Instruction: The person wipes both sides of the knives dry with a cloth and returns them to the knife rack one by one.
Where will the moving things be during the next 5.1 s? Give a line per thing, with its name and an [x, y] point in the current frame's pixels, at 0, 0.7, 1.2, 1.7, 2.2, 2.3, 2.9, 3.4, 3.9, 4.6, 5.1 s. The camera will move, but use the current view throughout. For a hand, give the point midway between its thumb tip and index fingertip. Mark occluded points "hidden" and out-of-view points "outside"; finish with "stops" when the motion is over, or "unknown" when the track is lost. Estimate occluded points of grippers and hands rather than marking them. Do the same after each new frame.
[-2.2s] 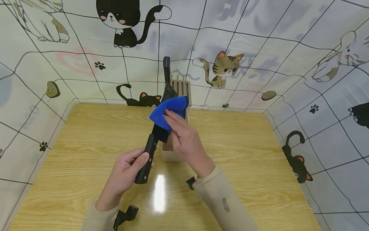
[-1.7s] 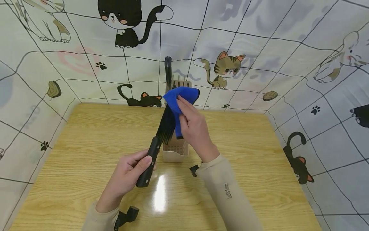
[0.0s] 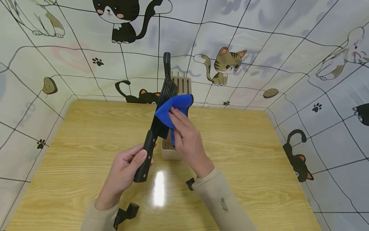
black-handled cleaver: [157, 128] [154, 123] [159, 128] [158, 131] [155, 134] [153, 135] [143, 136] [139, 142] [147, 136] [153, 134] [158, 131]
blue cloth with black trim: [175, 112] [171, 119] [176, 117] [176, 121] [179, 127] [179, 127] [183, 127] [194, 126] [214, 126] [230, 129] [230, 130]
left hand: [152, 150] [152, 149] [154, 153] [150, 156] [144, 162] [143, 162] [136, 163] [134, 163] [140, 163] [146, 161] [152, 157]
right hand: [174, 119] [171, 131] [176, 125] [181, 120] [185, 118] [186, 118] [192, 117] [204, 114] [225, 113] [239, 117] [238, 123]

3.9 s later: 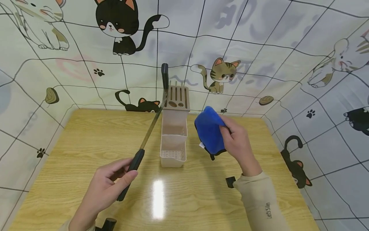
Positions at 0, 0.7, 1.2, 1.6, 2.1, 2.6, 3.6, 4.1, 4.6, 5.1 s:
black-handled cleaver: [145, 142] [151, 139] [156, 137] [157, 137] [160, 136] [163, 132] [171, 123] [174, 120] stops
blue cloth with black trim: [210, 132] [226, 134] [227, 136] [220, 139] [220, 143] [219, 145] [220, 149] stops
left hand: [139, 168] [145, 166] [150, 162] [152, 160] [154, 158] [157, 153] [167, 141] [171, 136] [171, 134] [172, 133]
right hand: [221, 119] [235, 123] [235, 129] [224, 141] [217, 148] [212, 151] [196, 148] [189, 152] [186, 145] [186, 145]

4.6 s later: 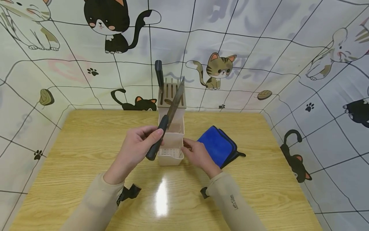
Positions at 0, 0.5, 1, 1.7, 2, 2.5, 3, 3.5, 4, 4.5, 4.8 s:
black-handled cleaver: [168, 116] [169, 116] [170, 113] [169, 112] [170, 111] [174, 107] [175, 109] [177, 104] [177, 100] [180, 96] [182, 92]
left hand: [166, 133] [167, 132] [169, 126] [171, 125] [173, 122] [178, 114] [181, 108] [180, 109] [186, 103] [187, 98] [189, 91]

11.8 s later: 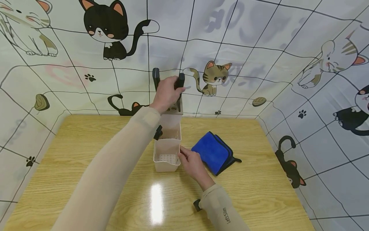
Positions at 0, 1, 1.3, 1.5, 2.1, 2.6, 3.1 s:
left hand: [186, 86] [187, 89] [186, 89] [186, 89] [183, 87] [180, 94] [168, 107]

